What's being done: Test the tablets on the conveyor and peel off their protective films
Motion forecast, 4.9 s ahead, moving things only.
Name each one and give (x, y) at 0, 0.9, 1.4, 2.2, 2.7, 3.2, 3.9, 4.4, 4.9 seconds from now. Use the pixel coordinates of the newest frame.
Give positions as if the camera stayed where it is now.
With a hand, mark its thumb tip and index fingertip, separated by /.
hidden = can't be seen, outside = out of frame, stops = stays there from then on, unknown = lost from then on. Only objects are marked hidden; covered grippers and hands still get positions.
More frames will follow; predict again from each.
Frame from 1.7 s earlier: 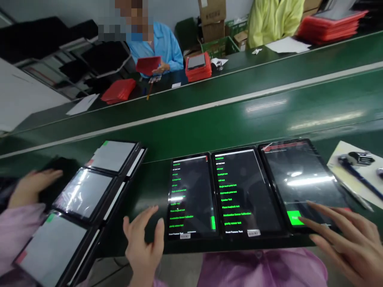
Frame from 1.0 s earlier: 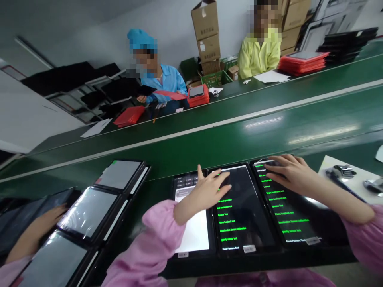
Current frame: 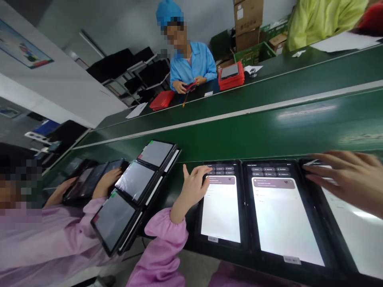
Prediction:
black tray of three tablets: (281, 214) (281, 214) (281, 214) (281, 214) (283, 210) (256, 136) (324, 126) stops
black tray of three tablets: hidden hidden hidden hidden hidden (271, 207) (271, 204) (279, 204) (279, 204)
clear protective film: hidden hidden hidden hidden hidden (341, 213) (343, 209) (368, 239) (362, 267)
left hand: (205, 177)/(211, 172) (203, 178)/(208, 171) (209, 186)/(216, 179) (224, 182)/(225, 173) (197, 192)/(204, 199) (204, 129)/(209, 139) (225, 156)/(221, 162) (305, 208)/(288, 182) (323, 248)/(344, 260)

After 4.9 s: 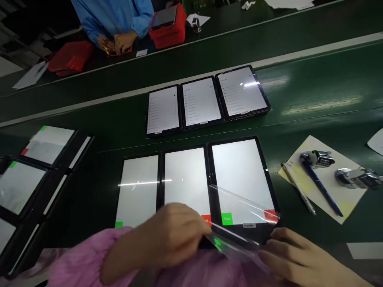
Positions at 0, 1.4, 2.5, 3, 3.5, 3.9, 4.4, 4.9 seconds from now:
clear protective film: (241, 227) (239, 129) (244, 184) stops
clear protective film: (187, 185) (187, 185) (176, 146) (200, 199) (194, 230) (192, 247) (201, 249) (198, 189)
clear protective film: (138, 191) (138, 191) (138, 191) (138, 191) (138, 191) (138, 191) (138, 191) (119, 163)
left hand: (198, 232)/(213, 237) (167, 227)/(164, 235) (132, 135)/(128, 143) (152, 246)/(161, 228) (114, 229)/(111, 231) (108, 236)/(110, 241) (110, 240)/(113, 245) (54, 176)/(61, 177)
right hand: outside/(260, 279) (256, 124)/(268, 124) (222, 236)/(221, 221) (179, 175)/(199, 182) (210, 268)/(202, 253) (211, 262)/(202, 254) (218, 261)/(206, 263) (195, 200)/(200, 180)

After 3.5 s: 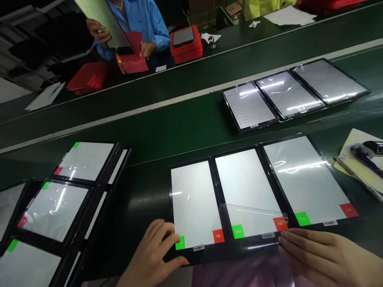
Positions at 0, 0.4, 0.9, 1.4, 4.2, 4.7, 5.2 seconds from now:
clear protective film: (254, 235) (263, 253) (271, 254) (254, 189) stops
clear protective film: (195, 204) (195, 204) (195, 204) (174, 172) hidden hidden (193, 232)
left hand: (181, 241)/(176, 244) (175, 249)/(178, 256) (180, 254)/(180, 260) (128, 185)/(129, 187) (183, 221)/(191, 208) (150, 207)/(156, 199) (154, 267)/(170, 266)
right hand: (309, 269)/(281, 257) (311, 261)/(290, 255) (311, 261)/(295, 266) (270, 198)/(261, 178) unknown

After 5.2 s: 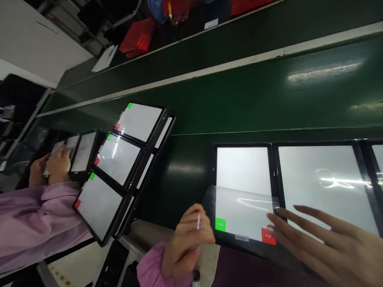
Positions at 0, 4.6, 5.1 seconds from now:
clear protective film: (241, 219) (246, 201) (246, 201)
left hand: (204, 240)/(215, 242) (267, 253)/(278, 248) (284, 267)/(282, 248)

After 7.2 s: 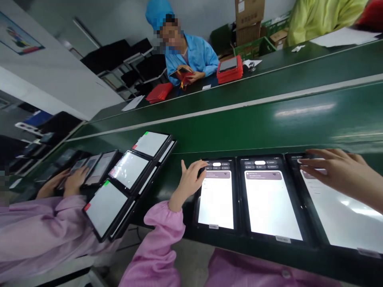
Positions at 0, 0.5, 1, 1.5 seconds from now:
left hand: (202, 170)/(207, 167) (201, 172)/(208, 167) (210, 170)/(217, 163) (221, 175)/(229, 169)
right hand: (305, 170)/(296, 164) (251, 169)/(248, 164) (253, 169)/(248, 164) (369, 186)/(364, 174)

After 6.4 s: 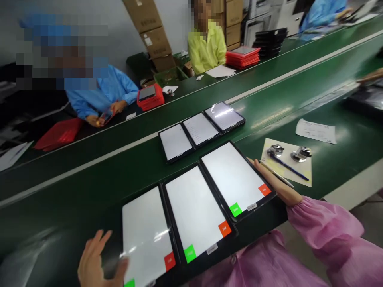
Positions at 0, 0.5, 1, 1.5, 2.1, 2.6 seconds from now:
black tray of three tablets: (195, 212) (194, 200) (194, 200) (194, 200) (194, 200) (195, 192)
clear protective film: (236, 177) (236, 177) (234, 175) (221, 152) (224, 159) (212, 143)
left hand: (131, 249)/(119, 229) (201, 234)/(203, 236) (238, 215)/(236, 225) (200, 147)/(200, 149) (201, 157)/(199, 160) (185, 131)/(185, 137)
right hand: (254, 158)/(237, 158) (219, 145)/(219, 145) (224, 144)/(225, 144) (274, 175)/(265, 165) (273, 209)/(268, 185) (278, 194)/(272, 175)

